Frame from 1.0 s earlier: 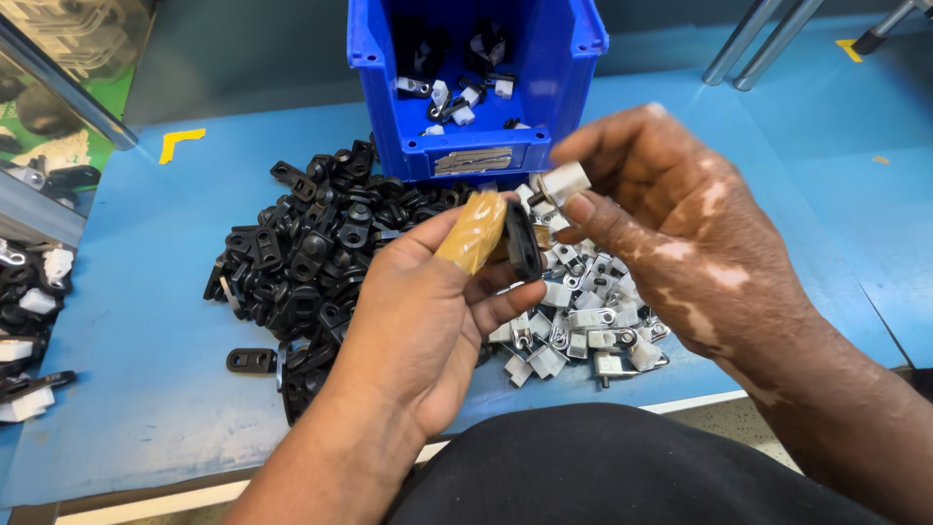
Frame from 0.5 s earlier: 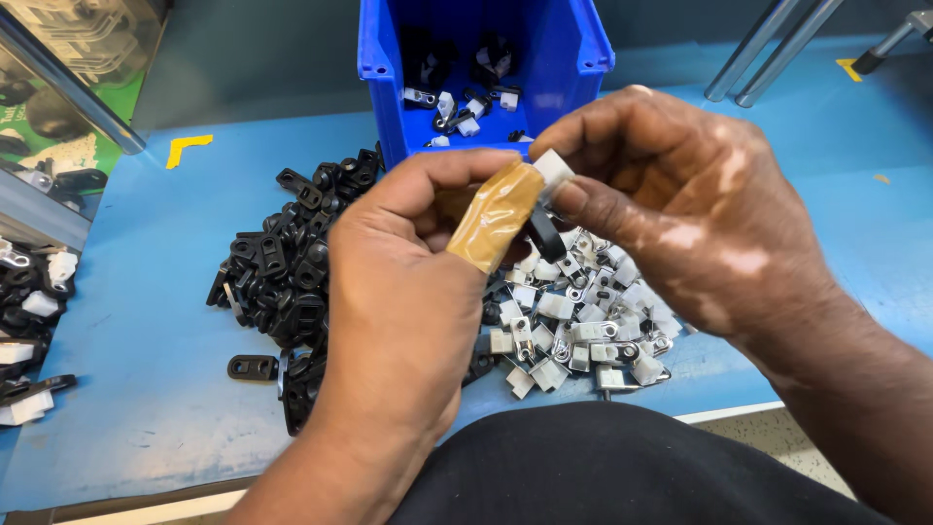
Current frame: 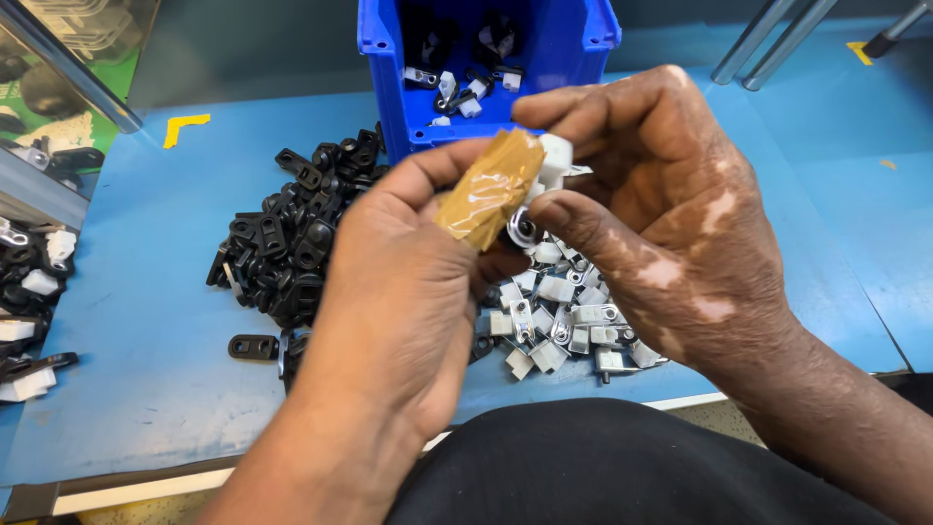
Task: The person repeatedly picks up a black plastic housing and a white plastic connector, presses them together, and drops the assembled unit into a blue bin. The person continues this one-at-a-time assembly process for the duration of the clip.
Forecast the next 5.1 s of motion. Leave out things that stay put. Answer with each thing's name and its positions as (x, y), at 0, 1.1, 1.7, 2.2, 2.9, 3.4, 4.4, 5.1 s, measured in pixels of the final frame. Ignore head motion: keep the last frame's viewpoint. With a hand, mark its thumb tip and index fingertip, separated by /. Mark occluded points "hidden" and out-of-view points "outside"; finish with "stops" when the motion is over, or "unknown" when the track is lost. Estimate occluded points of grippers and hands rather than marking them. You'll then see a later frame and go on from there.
black plastic housing: (522, 226) (566, 142) (591, 133) (664, 125) hidden hidden (518, 110) (518, 110)
white plastic connector with metal tab: (551, 160) (642, 124) (607, 158) (635, 182) (621, 219) (515, 100) stops
white plastic connector with metal tab: hidden hidden hidden hidden hidden hidden (628, 344) (591, 176)
left hand: (493, 180)/(491, 155) (541, 121)/(530, 82) (581, 93)/(569, 24) (582, 179)/(569, 113) (484, 267)/(464, 230) (435, 228)/(435, 210) (427, 229)/(430, 210) (503, 191)/(550, 207)
right hand: (541, 210)/(571, 139) (609, 152)/(605, 126) (616, 189)/(630, 133) (576, 235)/(680, 137) (614, 256)/(590, 189) (572, 268)/(574, 241) (658, 335)/(593, 335) (610, 205)/(615, 150)

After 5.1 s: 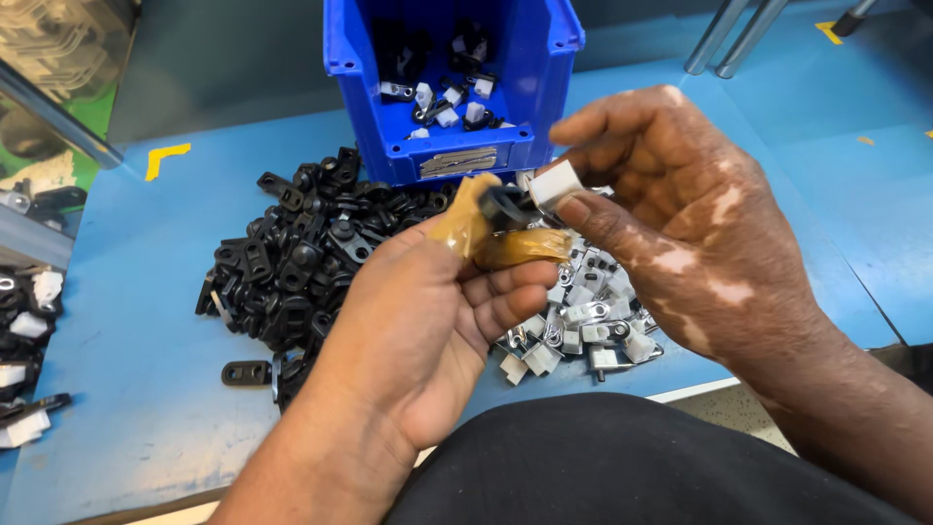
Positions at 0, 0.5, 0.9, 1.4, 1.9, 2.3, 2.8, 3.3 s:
black plastic housing: (506, 207) (532, 219) (529, 218) (549, 186) (557, 177) (563, 171) (570, 162) hidden
white plastic connector with metal tab: (554, 187) (532, 160) (545, 153) (586, 134) (644, 114) (632, 127) (602, 182) (631, 210)
left hand: (473, 206)/(521, 218) (509, 197)/(505, 147) (502, 186)/(502, 157) (522, 168)/(520, 143) (531, 172)/(491, 99) (534, 145)/(492, 72) (546, 187)/(549, 107) (566, 237)/(538, 166)
right hand: (573, 214)/(575, 161) (533, 179)/(530, 146) (540, 203)/(560, 127) (581, 171)/(629, 108) (593, 135)/(599, 120) (588, 145)/(591, 116) (587, 221)/(636, 151) (578, 268)/(635, 177)

